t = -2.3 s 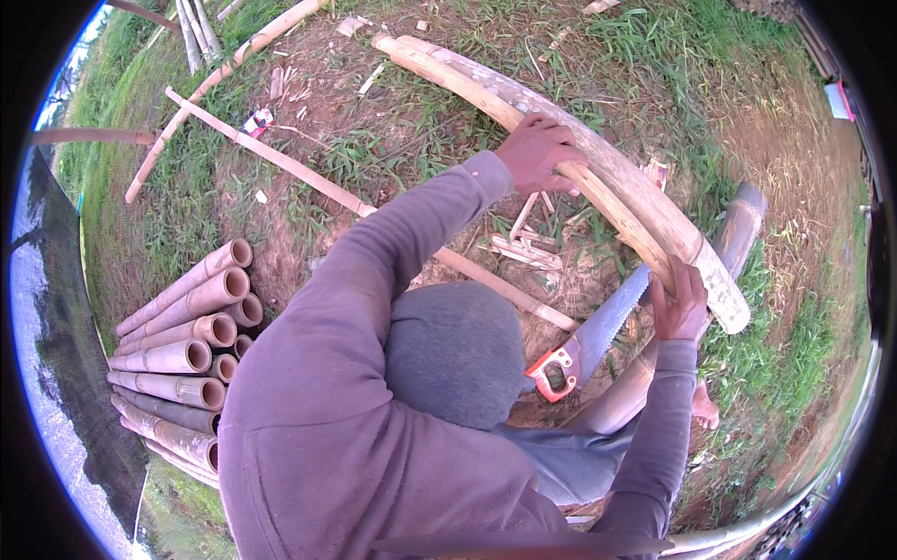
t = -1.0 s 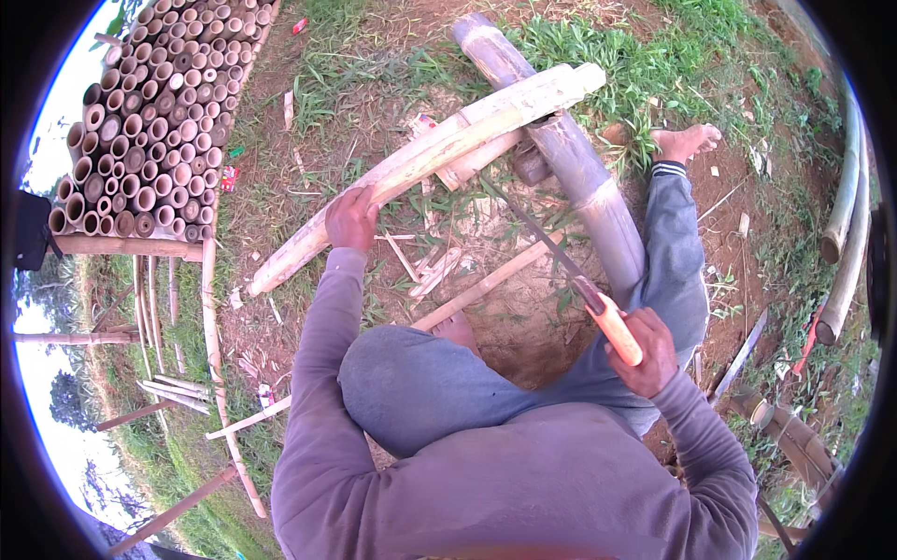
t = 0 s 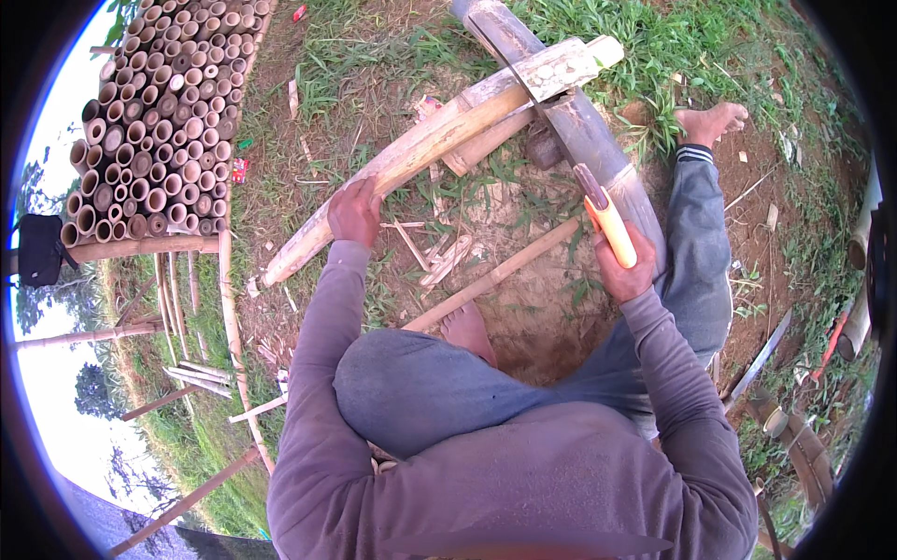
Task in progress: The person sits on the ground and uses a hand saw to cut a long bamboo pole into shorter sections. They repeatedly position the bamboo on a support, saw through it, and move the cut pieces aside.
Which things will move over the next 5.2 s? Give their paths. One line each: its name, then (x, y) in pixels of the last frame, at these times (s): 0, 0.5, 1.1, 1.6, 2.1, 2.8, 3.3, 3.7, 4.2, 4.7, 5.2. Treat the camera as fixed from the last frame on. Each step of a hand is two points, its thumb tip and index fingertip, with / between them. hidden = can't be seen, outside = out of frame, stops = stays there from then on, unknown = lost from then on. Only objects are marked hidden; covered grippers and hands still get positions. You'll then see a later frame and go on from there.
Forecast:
hand saw with orange handle: (563, 146) (562, 140) (547, 130) (589, 91) (614, 86) (601, 68) (601, 60) (630, 113) (640, 135) (648, 144) (650, 159)
thick pale mottled bamboo pole: (415, 140) (411, 143) (421, 147) (437, 132) (454, 123) stops
thin light-brown wooden stick: (395, 168) (393, 171) (417, 249) stops
left hand: (378, 197)/(373, 174) (377, 197)/(374, 174) (424, 241)/(406, 204) (447, 159)/(431, 107) (483, 141)/(462, 95) (485, 134)/(466, 100) (487, 135)/(471, 94) (486, 139)/(468, 95) (487, 139)/(470, 95) (483, 141)/(470, 95) (494, 131)/(478, 91)
right hand: (599, 239)/(602, 233) (599, 226)/(598, 218) (579, 200)/(591, 187) (639, 173)/(650, 140) (659, 152)/(667, 128) (651, 126)/(661, 102) (649, 115)/(656, 96) (682, 189)/(690, 161) (691, 220)/(701, 188) (694, 237)/(709, 206) (698, 267)/(718, 225)

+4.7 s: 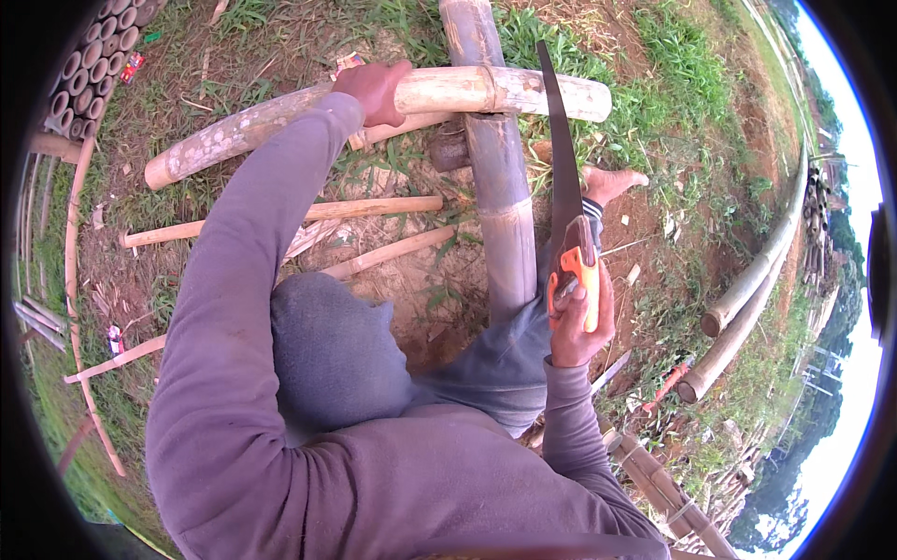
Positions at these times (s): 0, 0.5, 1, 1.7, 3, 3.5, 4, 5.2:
hand saw with orange handle: (566, 192) (569, 209) (566, 152) (566, 98) (567, 199) (568, 190) (563, 112) (564, 149)
left hand: (392, 122)/(402, 71) (409, 116)/(412, 71) (407, 116)/(411, 69) (415, 115)/(420, 69) (408, 118)/(413, 70) (406, 117)/(412, 71) (420, 119)/(423, 72) (421, 123)/(429, 79)
right hand: (578, 283)/(597, 260) (583, 313)/(608, 281) (586, 223)/(604, 198) (589, 141)/(595, 129) (580, 289)/(601, 263) (581, 279)/(601, 252) (565, 179)/(581, 168) (568, 224)/(573, 224)

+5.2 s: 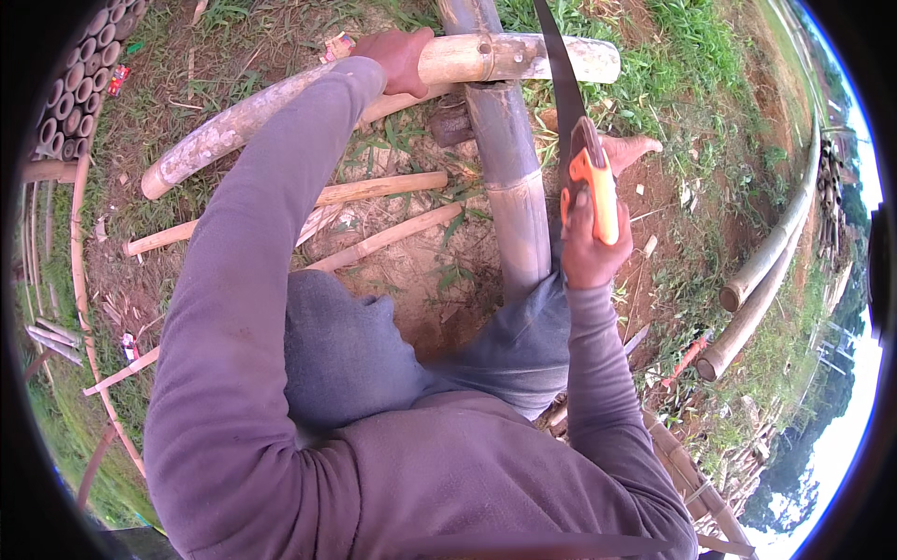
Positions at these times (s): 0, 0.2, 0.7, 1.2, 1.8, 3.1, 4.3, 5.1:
hand saw with orange handle: (572, 116) (568, 79) (563, 67) (569, 79) (584, 138) (570, 80) (571, 70) (572, 131)
left hand: (418, 98)/(422, 52) (414, 94)/(420, 46) (411, 90)/(418, 50) (415, 89)/(423, 40) (429, 89)/(416, 49) (430, 91)/(433, 47) stops
right hand: (580, 196)/(586, 196) (580, 144)/(584, 142) (575, 127)/(582, 134) (583, 147)/(591, 145) (611, 230)/(627, 201) (594, 140)/(612, 118) (597, 134)/(613, 113) (595, 195)/(617, 171)

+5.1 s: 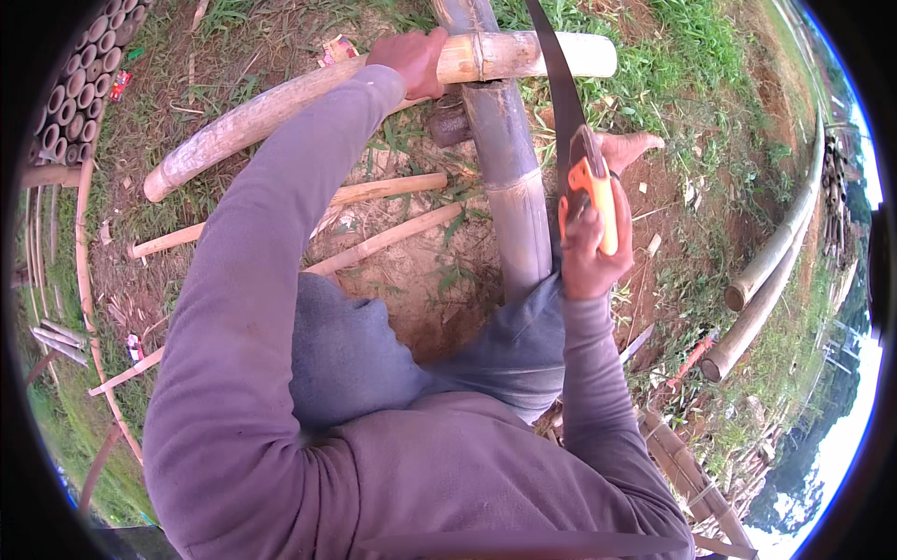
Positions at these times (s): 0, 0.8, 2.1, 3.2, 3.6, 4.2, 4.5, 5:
hand saw with orange handle: (570, 123) (565, 65) (564, 79) (558, 40) (584, 161) (579, 150) (567, 85) (564, 57)
left hand: (435, 86)/(429, 47) (437, 84)/(440, 33) (435, 79)/(429, 38) (434, 80)/(444, 30) (439, 78)/(438, 35) (445, 77)/(442, 37) (439, 73)/(432, 34) (440, 82)/(445, 31)
right hand: (595, 188)/(616, 164) (587, 122)/(607, 99) (592, 147)/(611, 125) (582, 76)/(597, 63) (611, 250)/(632, 217) (596, 223)/(616, 196) (586, 159)/(607, 133) (584, 110)/(604, 88)

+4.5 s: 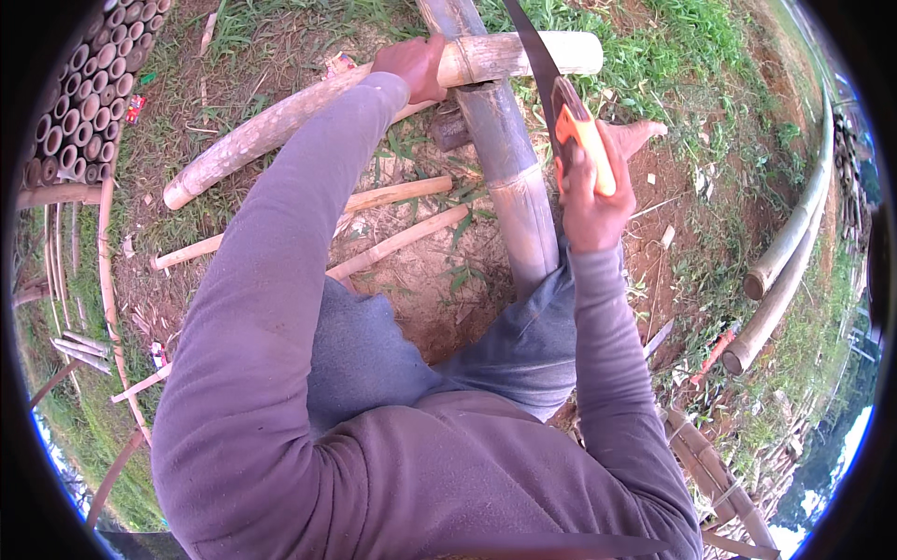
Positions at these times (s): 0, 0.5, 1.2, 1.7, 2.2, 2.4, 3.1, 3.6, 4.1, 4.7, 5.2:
hand saw with orange handle: (552, 87) (546, 61) (547, 50) (553, 62) (544, 47) (569, 146) (550, 64) (545, 56) (557, 72) (547, 64) (538, 42)
thick pale mottled bamboo pole: (376, 80) (379, 83) (381, 83) (380, 89) (379, 89) (375, 96) stops
right hand: (576, 157)/(596, 131) (570, 109)/(589, 86) (565, 98)/(582, 78) (574, 115)/(594, 93) (573, 102)/(590, 79) (598, 212)/(614, 186) (575, 127)/(590, 103) (571, 104)/(589, 83) (588, 120)/(597, 97) (579, 118)/(589, 95) (569, 89)/(581, 72)

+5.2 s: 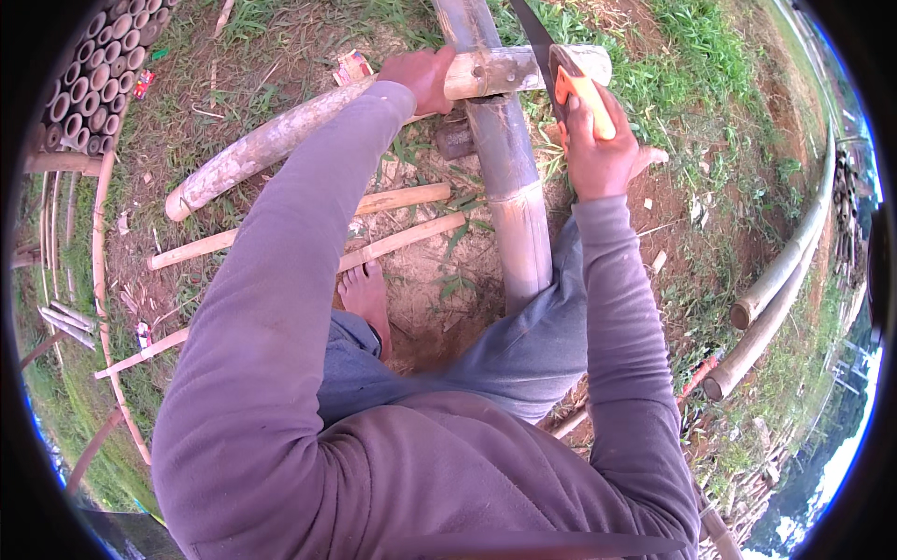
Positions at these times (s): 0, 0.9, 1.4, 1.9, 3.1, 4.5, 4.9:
hand saw with orange handle: (549, 59) (556, 74) (556, 90) (549, 71) (549, 73) (564, 113) (541, 67)
right hand: (576, 109)/(589, 92) (588, 140)/(600, 122) (594, 155)/(602, 132) (588, 145)/(599, 125) (573, 136)/(587, 116) (582, 168)/(595, 159) (566, 115)/(571, 114)

